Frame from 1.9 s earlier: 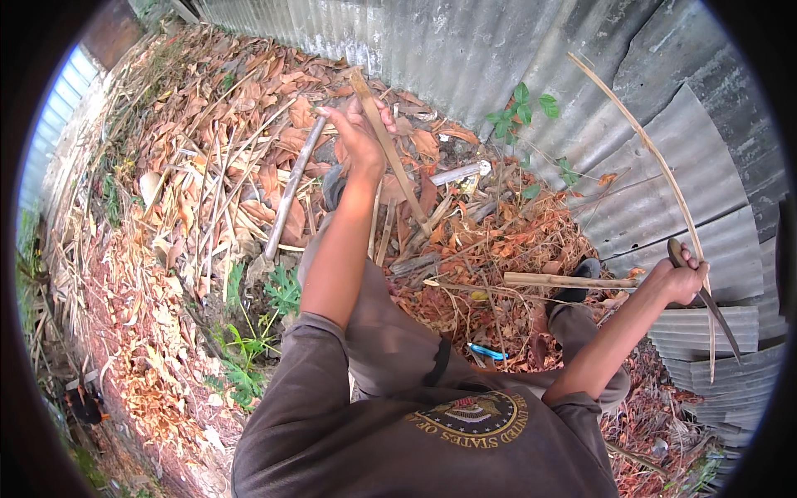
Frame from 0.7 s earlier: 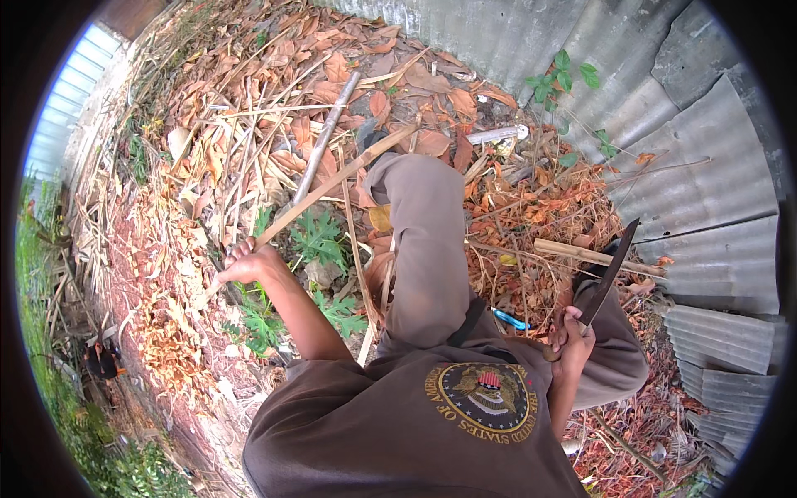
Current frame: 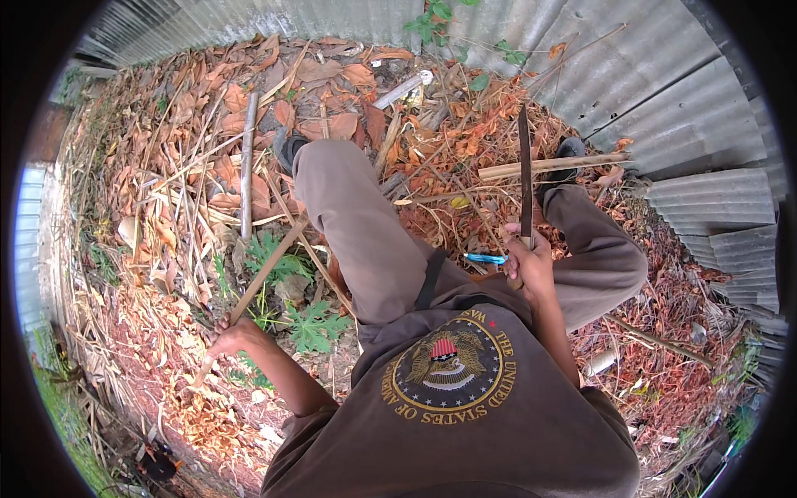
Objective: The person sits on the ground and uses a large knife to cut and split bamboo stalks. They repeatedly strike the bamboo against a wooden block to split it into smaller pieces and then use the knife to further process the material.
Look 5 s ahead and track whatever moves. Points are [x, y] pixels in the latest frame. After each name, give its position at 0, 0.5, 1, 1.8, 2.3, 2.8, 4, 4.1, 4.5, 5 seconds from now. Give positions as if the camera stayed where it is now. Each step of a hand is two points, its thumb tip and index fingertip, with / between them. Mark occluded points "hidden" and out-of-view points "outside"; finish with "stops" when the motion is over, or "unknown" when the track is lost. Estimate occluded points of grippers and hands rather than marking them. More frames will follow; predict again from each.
large knife with wooden handle: [526, 193] [532, 206] [518, 206] [524, 204] [539, 204] [524, 206] [584, 200] [587, 196] [598, 160] [514, 99]
flat brown bamboo slat: [249, 296] [267, 306] [251, 312] hidden hidden hidden hidden hidden hidden hidden
thick split bamboo piece: [552, 166] [552, 166] [552, 166] [552, 166] [556, 167] [551, 167] [502, 106] [492, 93] [484, 86] [468, 90]
left hand: [209, 361]/[216, 337] [229, 371]/[234, 353] [199, 369]/[209, 352] [239, 251]/[256, 256] [474, 171]/[468, 187] [474, 178]/[477, 179] outside outside [507, 42]/[533, 39] [430, 39]/[499, 29]
right hand: [507, 239]/[508, 228] [512, 243]/[513, 236] [502, 247]/[502, 241] [505, 246]/[506, 240] [511, 241]/[514, 237] [502, 248]/[505, 241] [544, 245]/[554, 234] [547, 250]/[557, 236] [553, 260]/[572, 226] [505, 213]/[526, 165]

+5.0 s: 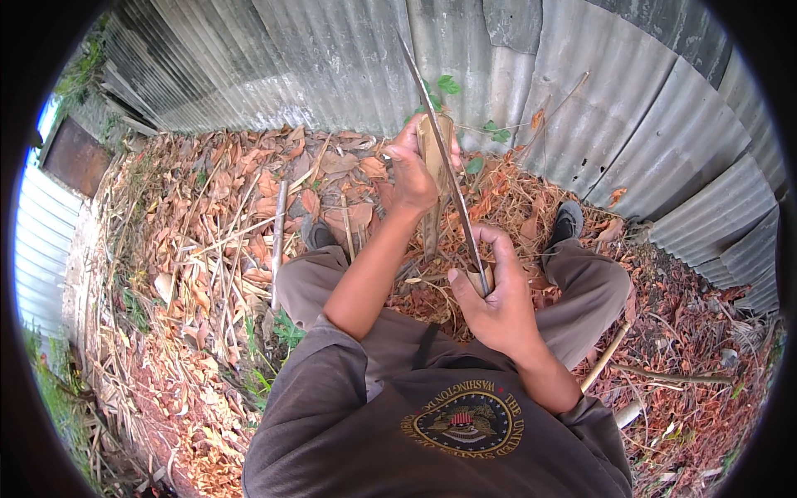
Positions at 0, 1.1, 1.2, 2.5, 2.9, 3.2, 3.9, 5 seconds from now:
large knife with wooden handle: [453, 184] [425, 168] [432, 148] [463, 150] [439, 167] [445, 155] [463, 162] [452, 150]
thick split bamboo piece: [435, 181] [411, 181] [414, 180] [423, 185] [430, 182] [431, 177] [431, 179] [439, 179]
left hand: [380, 154]/[447, 125] [362, 161]/[426, 134] [368, 159]/[430, 134] [381, 152]/[433, 134] [384, 164]/[440, 148] [390, 152]/[438, 145] [395, 160]/[442, 145] [405, 167]/[446, 150]
right hand: [456, 274]/[471, 234] [445, 273]/[449, 231] [447, 258]/[454, 215] [462, 260]/[466, 204] [462, 257]/[464, 223] [457, 259]/[455, 216] [470, 256]/[460, 218] [463, 255]/[467, 217]

